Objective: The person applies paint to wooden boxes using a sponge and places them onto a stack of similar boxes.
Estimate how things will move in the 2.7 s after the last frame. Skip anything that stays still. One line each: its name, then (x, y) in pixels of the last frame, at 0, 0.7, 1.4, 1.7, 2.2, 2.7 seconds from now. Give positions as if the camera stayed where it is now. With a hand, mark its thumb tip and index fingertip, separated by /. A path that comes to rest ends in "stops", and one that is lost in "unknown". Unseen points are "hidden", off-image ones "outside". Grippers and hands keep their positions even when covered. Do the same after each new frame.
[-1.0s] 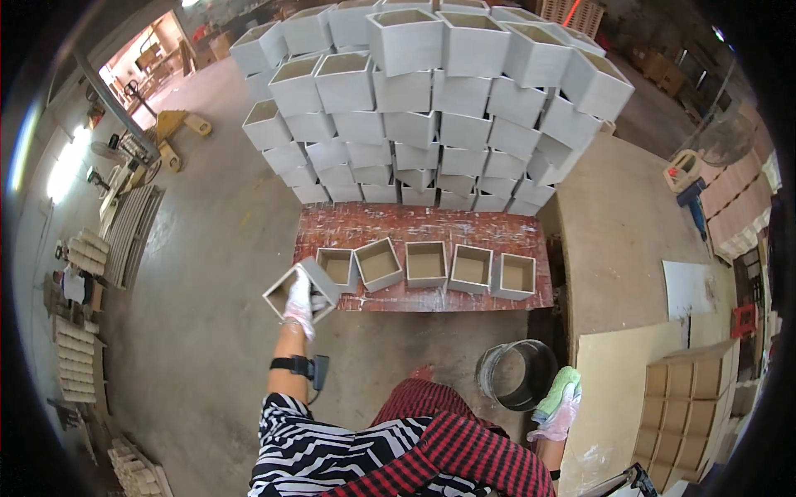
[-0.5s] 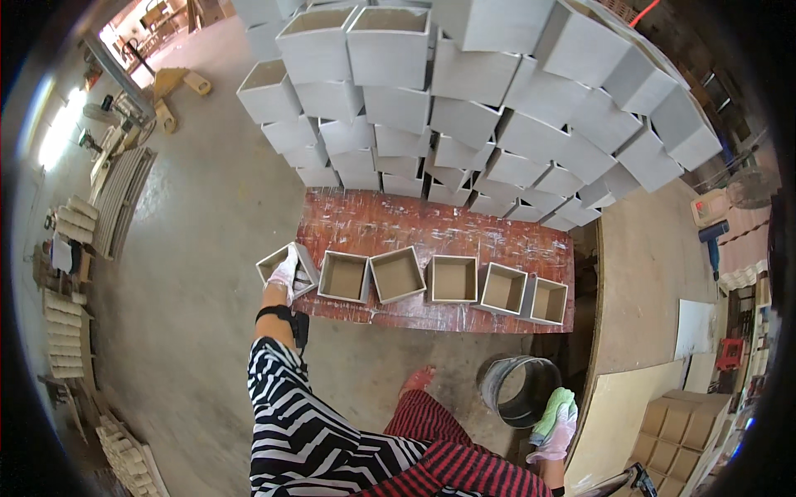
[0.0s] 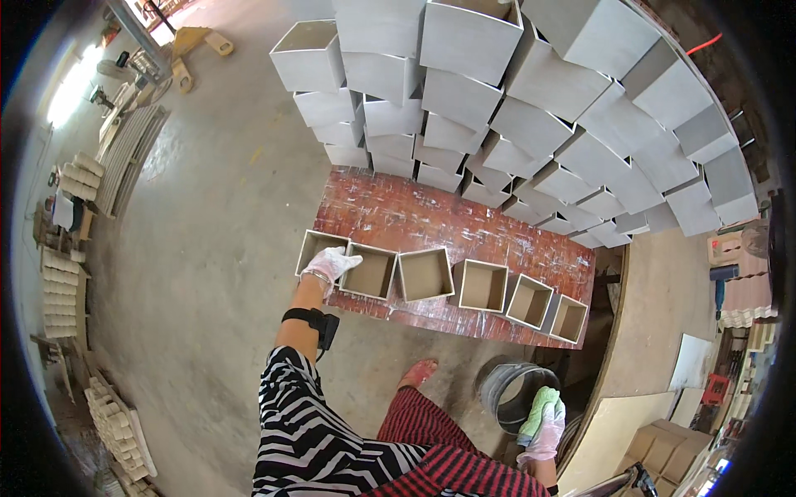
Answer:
white open wooden box: (321, 253) (257, 225) outside outside outside outside
white open wooden box: (369, 271) (337, 228) outside outside outside outside
green sponge cloth: (539, 413) (552, 394) (551, 346) (552, 353) (556, 356) (552, 338)
left hand: (358, 256)/(348, 254) (298, 239)/(292, 245) outside outside outside outside
right hand: (550, 402)/(550, 392) (561, 387)/(560, 377) (562, 341)/(565, 331) (566, 348)/(567, 340) (570, 351)/(571, 343) (564, 329)/(565, 322)

